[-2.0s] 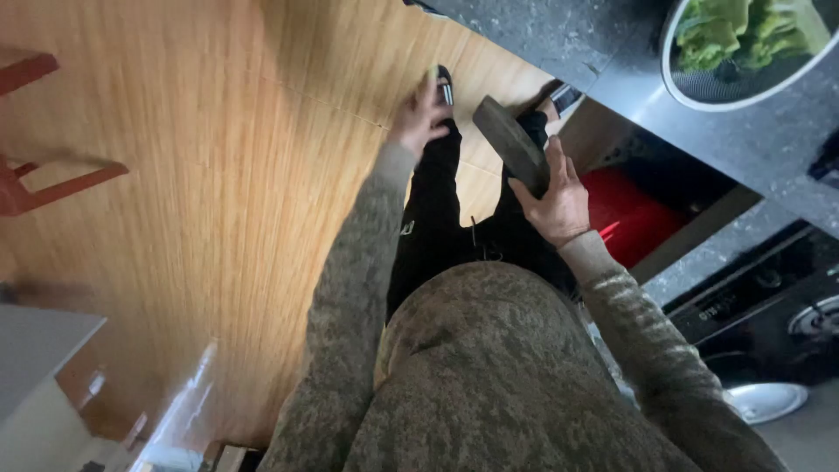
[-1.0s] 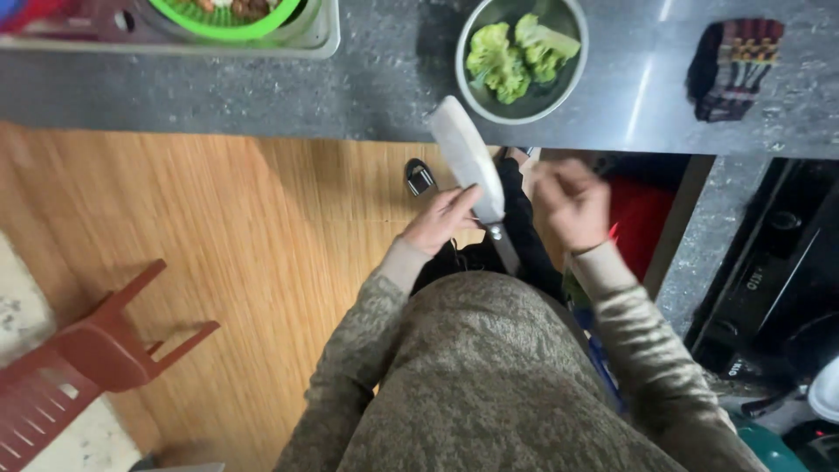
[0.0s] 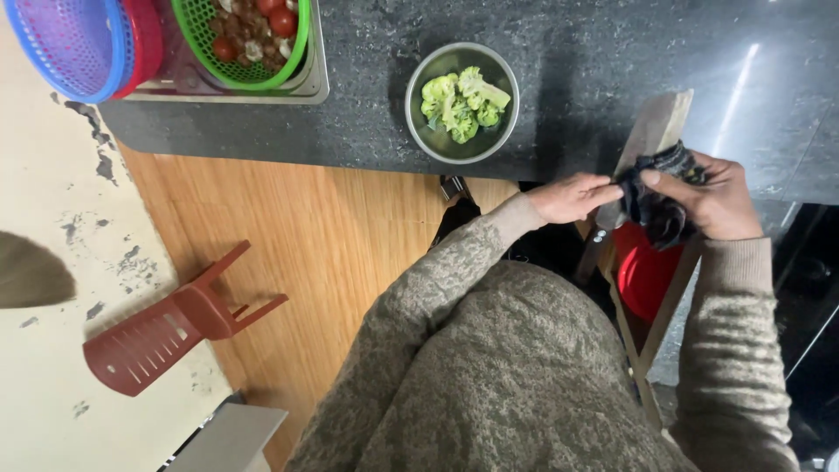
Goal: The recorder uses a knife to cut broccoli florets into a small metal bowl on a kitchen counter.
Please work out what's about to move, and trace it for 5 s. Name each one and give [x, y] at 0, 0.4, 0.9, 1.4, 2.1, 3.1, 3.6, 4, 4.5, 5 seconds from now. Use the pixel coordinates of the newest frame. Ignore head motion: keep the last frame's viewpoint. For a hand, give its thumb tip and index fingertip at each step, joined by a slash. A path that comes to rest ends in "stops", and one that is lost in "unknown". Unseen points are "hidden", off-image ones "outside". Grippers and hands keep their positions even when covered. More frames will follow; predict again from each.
large kitchen knife with dark handle: [642, 157] [600, 151] [616, 145] [618, 168] [612, 175] [530, 100] [503, 91] [515, 94] [444, 201] [449, 188]
dark patterned cloth: [662, 194] [742, 84] [735, 91] stops
large broccoli piece with long stem: [439, 100] [439, 100] [439, 100] [465, 87] [484, 101] [453, 149] [455, 168] [453, 155] [439, 139] [439, 138]
left hand: [622, 191]/[620, 201] [600, 172]/[605, 166] [614, 184]/[587, 201] [464, 103]/[459, 84] [462, 109]/[467, 105] [479, 161]/[465, 106] [442, 119]/[480, 126] [454, 116]/[484, 122] [433, 106]/[470, 100] [432, 102]/[473, 99]
right hand: [650, 180]/[652, 168] [665, 166]/[743, 114] [584, 206]/[649, 127] [590, 192]/[611, 159] [590, 198]/[608, 173] [492, 127]/[498, 127] [477, 139]/[484, 137] [497, 127]/[525, 91] [447, 233]/[464, 155] [449, 224]/[467, 155]

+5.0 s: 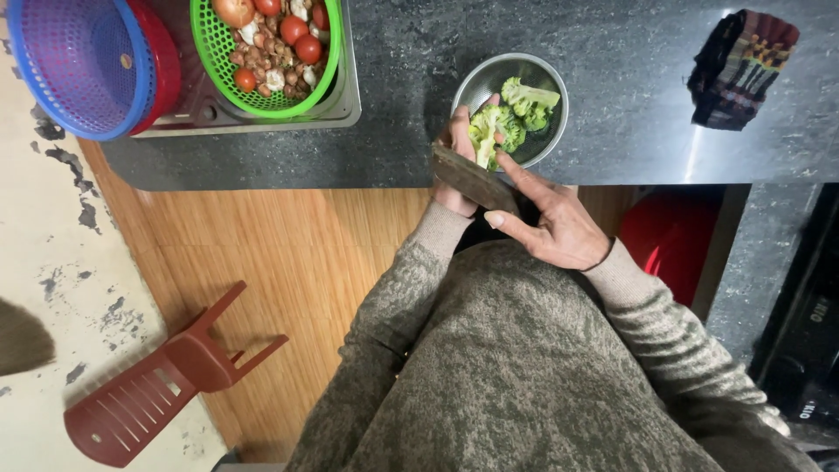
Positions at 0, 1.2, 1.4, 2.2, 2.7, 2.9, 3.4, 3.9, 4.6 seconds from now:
large kitchen knife with dark handle: [488, 187] [490, 173] [491, 172] [495, 168] [525, 155] [540, 155] [410, 242] [395, 237] [489, 98]
large broccoli piece with long stem: [486, 136] [502, 134] [503, 132] [508, 137] [503, 171] [473, 167] [337, 276] [347, 273] [407, 183]
left hand: [458, 107]/[495, 101] [472, 132]/[502, 109] [471, 125]/[504, 109] [482, 133]/[507, 116] [494, 145]/[508, 128] [456, 139]/[484, 134] [308, 279]/[318, 263] [322, 263]/[336, 251] [380, 160]/[398, 162]
right hand: [492, 222]/[502, 153] [495, 208]/[512, 145] [496, 207]/[519, 139] [501, 203]/[520, 140] [530, 198]/[533, 154] [542, 189]/[551, 142] [412, 249]/[421, 240] [391, 249]/[404, 227] [510, 117]/[513, 86]

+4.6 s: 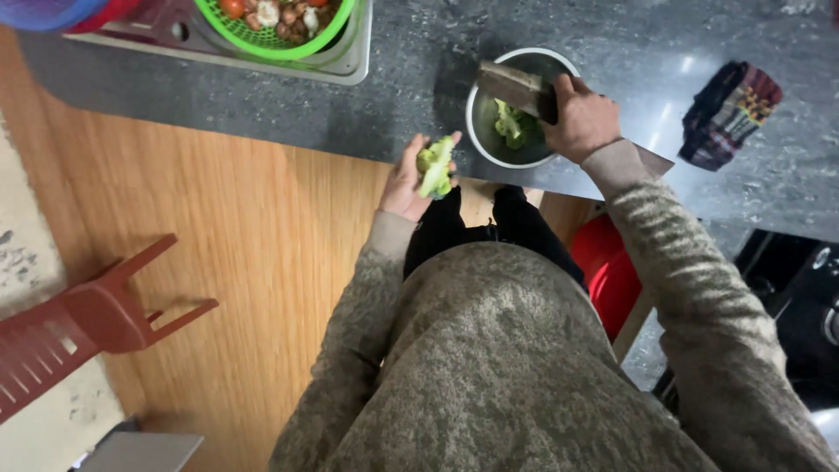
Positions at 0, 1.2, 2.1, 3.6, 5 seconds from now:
large kitchen knife with dark handle: [531, 96] [582, 108] [691, 101] [534, 180] [549, 164]
large broccoli piece with long stem: [435, 167] [460, 151] [470, 140] [516, 135] [536, 135]
broccoli piece with thick pale stem: hidden [637, 125] [603, 128] stops
small round broccoli piece: [511, 126] [511, 126] [649, 134] [642, 138] [642, 138]
left hand: [413, 136]/[429, 142] [451, 150]/[443, 121] [458, 130]/[463, 113] [523, 170]/[508, 91] [545, 169]/[524, 91]
right hand: [548, 120]/[558, 89] [567, 144]/[596, 129] [667, 137]/[700, 129] [540, 211]/[562, 148] [557, 197]/[569, 147]

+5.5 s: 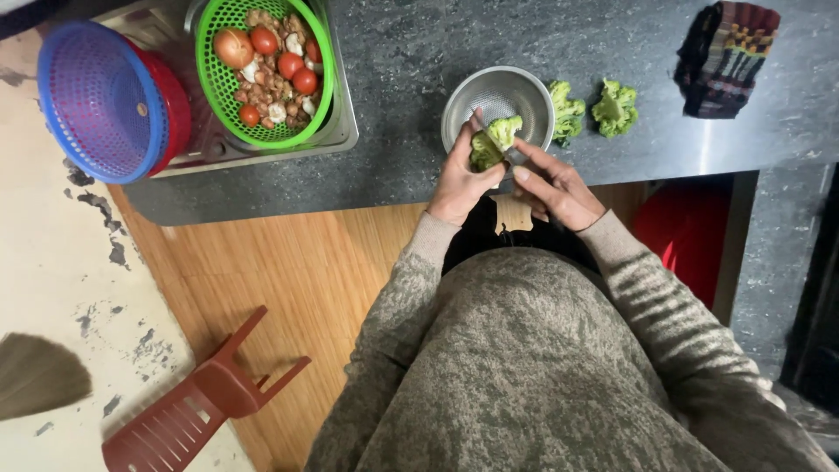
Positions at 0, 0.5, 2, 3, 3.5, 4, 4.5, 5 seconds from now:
large kitchen knife with dark handle: [506, 157] [499, 147] [542, 151] [515, 183] [513, 180] [523, 165] [521, 156] [521, 142]
large broccoli piece with long stem: [493, 143] [489, 142] [505, 149] [505, 153] [513, 160] [503, 166] [491, 168] [490, 164]
left hand: [505, 165]/[478, 108] [497, 162]/[485, 121] [509, 169]/[485, 121] [499, 171]/[488, 120] [505, 178]/[496, 133] [497, 176]/[503, 130] [487, 169]/[482, 134] [483, 165]/[484, 135]
right hand: [520, 175]/[512, 142] [515, 174]/[514, 127] [553, 147]/[524, 146] [530, 206]/[524, 158] [529, 204]/[523, 166] [534, 174]/[512, 163] [528, 150]/[506, 155] [523, 139]/[505, 143]

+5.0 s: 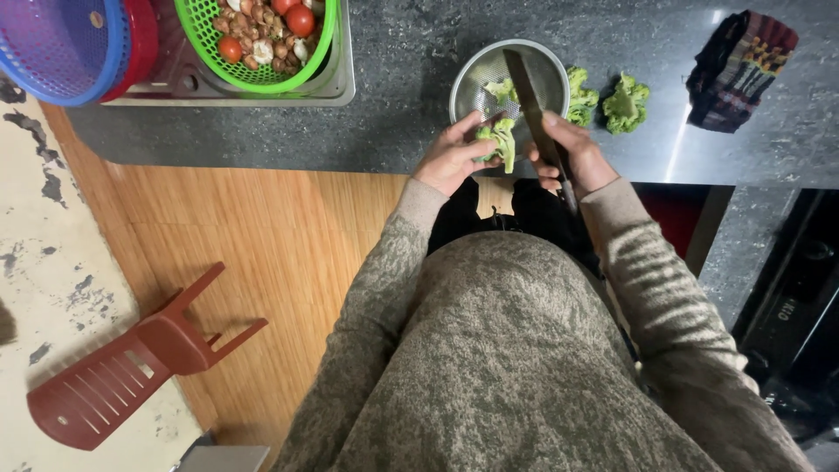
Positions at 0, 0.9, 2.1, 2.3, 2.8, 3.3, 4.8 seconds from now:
large kitchen knife with dark handle: [537, 121] [533, 123] [524, 161] [521, 157] [534, 149] [553, 132] [559, 136]
large broccoli piece with long stem: [497, 142] [484, 139] [509, 136] [513, 137] [505, 148] [491, 144] [515, 112]
left hand: [491, 141]/[493, 110] [479, 147]/[476, 104] [489, 141]/[496, 96] [495, 147]/[508, 97] [495, 149]/[510, 104] [483, 145]/[492, 100] [499, 123]/[507, 102]
right hand: [542, 118]/[519, 121] [533, 124]/[545, 99] [539, 186]/[535, 138] [535, 184]/[530, 137] [547, 160]/[524, 132] [559, 134]/[540, 108] [579, 129]/[549, 161]

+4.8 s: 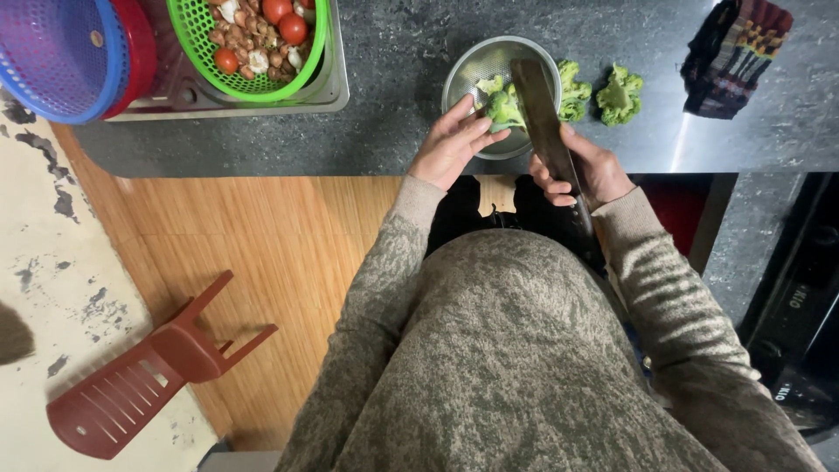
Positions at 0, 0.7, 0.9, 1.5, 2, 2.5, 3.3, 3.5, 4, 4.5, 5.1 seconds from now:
large kitchen knife with dark handle: [547, 131] [531, 133] [524, 130] [551, 131] [526, 138] [535, 117] [549, 142] [546, 143] [542, 141] stops
large broccoli piece with long stem: [503, 110] [492, 113] [492, 117] [502, 117] [499, 114] [501, 114] [503, 100] [507, 110] [512, 111] [524, 116] [525, 112]
left hand: [487, 121]/[495, 101] [489, 123]/[487, 85] [474, 104]/[496, 104] [485, 120]/[476, 82] [484, 116]/[462, 83] [505, 130]/[479, 83] [488, 105]/[490, 88] [489, 110]/[491, 90] [493, 114]/[490, 88] [505, 120]/[506, 96] [503, 115]/[512, 102]
right hand: [565, 124]/[538, 157] [546, 134]/[519, 120] [543, 141]/[522, 117] [564, 136]/[535, 121] [538, 152]/[539, 117] [551, 114]/[530, 147] [562, 154]/[549, 119] [561, 160]/[547, 122] [555, 159]/[539, 124] [549, 157]/[534, 138] [549, 163]/[552, 118]

